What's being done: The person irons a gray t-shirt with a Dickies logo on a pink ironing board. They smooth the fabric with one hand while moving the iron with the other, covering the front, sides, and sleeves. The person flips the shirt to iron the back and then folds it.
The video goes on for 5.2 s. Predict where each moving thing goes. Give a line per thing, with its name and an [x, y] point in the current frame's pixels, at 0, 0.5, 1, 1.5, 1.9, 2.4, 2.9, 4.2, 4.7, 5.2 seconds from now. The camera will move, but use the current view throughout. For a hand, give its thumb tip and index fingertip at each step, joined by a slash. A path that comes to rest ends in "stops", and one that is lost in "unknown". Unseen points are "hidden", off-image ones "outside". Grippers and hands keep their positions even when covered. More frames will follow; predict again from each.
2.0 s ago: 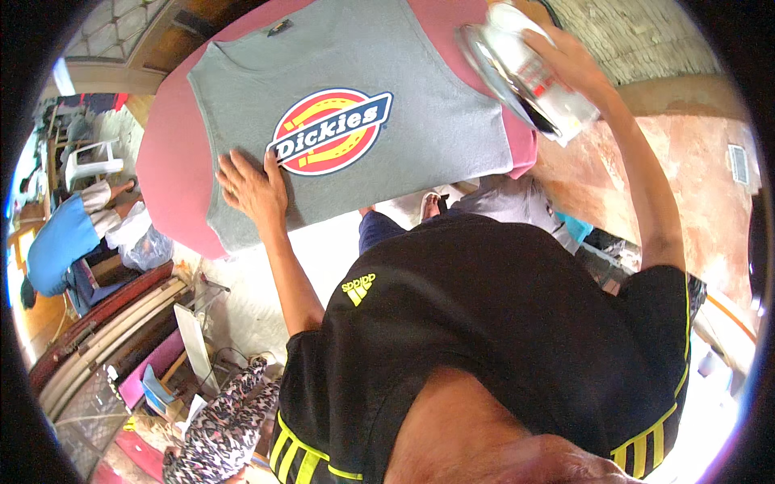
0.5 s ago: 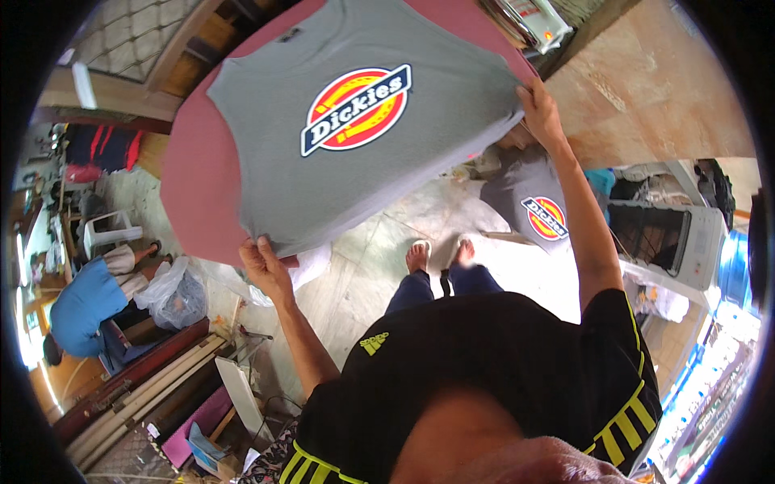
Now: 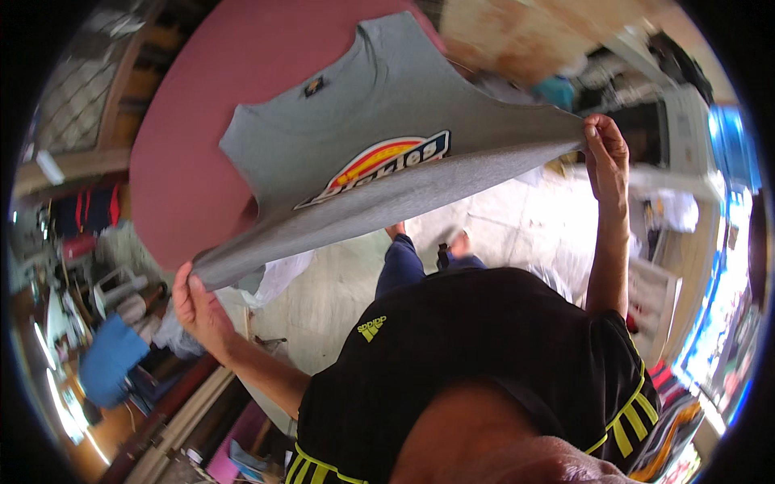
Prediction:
gray sleeveless Dickies shirt: [381, 151] [512, 180] [520, 112] [499, 140] [485, 123] stops
gray sleeveless Dickies shirt: hidden hidden hidden hidden hidden hidden [236, 261] hidden hidden [191, 217]
left hand: [192, 281]/[186, 262] [372, 113]/[374, 106] [400, 88]/[403, 80] [404, 137]/[407, 131] [393, 201]/[383, 189] [371, 288]/[371, 287] [263, 272]/[253, 269] unknown
right hand: [587, 127]/[586, 120] [619, 183]/[618, 175] [606, 180]/[606, 175] [562, 197]/[562, 194] [531, 197]/[537, 180] [457, 170]/[454, 154] [288, 126]/[280, 116] [243, 130]/[237, 124] [214, 277]/[183, 265] [184, 104]/[169, 89]

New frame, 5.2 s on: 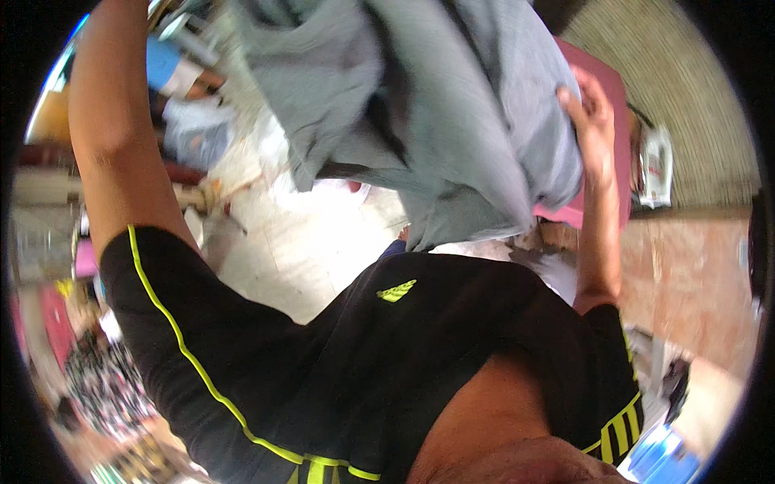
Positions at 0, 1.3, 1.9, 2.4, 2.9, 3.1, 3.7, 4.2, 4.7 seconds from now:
gray sleeveless Dickies shirt: [418, 115] [463, 91] [451, 76] [447, 83] [348, 125] [288, 246] [279, 346] [269, 286] [134, 315]
right hand: [552, 93]/[556, 68] [571, 128]/[571, 116] [523, 120]/[521, 109] [502, 154]/[505, 138] [433, 194]/[424, 171] [438, 216]/[428, 210] [443, 217]/[438, 199] [318, 155]/[314, 157] [183, 80]/[186, 80]

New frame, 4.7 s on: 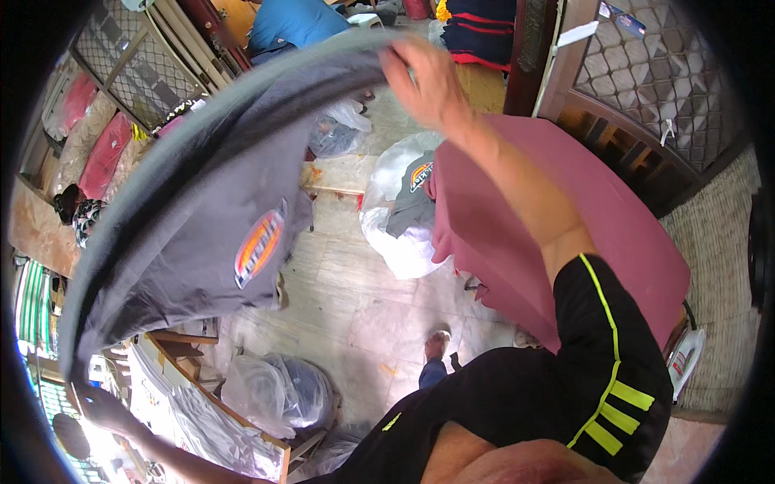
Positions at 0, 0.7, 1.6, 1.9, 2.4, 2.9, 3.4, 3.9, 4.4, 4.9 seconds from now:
gray sleeveless Dickies shirt: [206, 212] [384, 277] [620, 218] [553, 212] [468, 41] [312, 340] [448, 225] [431, 236] [415, 178] [351, 109]
left hand: [121, 358]/[115, 345] [156, 341]/[151, 338] [575, 334]/[612, 317] [552, 319]/[573, 302] [117, 169]/[106, 162] [256, 120]/[251, 114] [433, 210]/[441, 157] [398, 264]/[398, 254] [332, 300]/[331, 288] [175, 139]/[179, 149]
right hand: [382, 85]/[381, 85] [471, 92]/[471, 88] unknown

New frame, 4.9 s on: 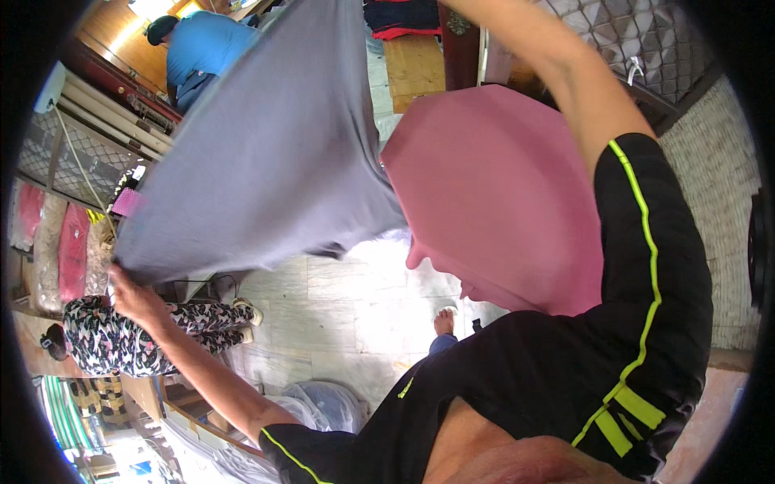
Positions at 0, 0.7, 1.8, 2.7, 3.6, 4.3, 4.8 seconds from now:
gray sleeveless Dickies shirt: [272, 163] [573, 201] [581, 243] [574, 246] [562, 217] [561, 212] [541, 202]
left hand: [114, 271]/[124, 267] [601, 360]/[616, 342] [612, 378]/[633, 358] [500, 257]/[477, 259] [411, 152]/[415, 134] [405, 142]/[390, 136] [399, 135]/[393, 140]
right hand: outside [685, 138]/[677, 132] [687, 177]/[697, 167] [622, 296]/[634, 272] [629, 300]/[643, 277] [631, 294]/[643, 275] [493, 129]/[485, 124]

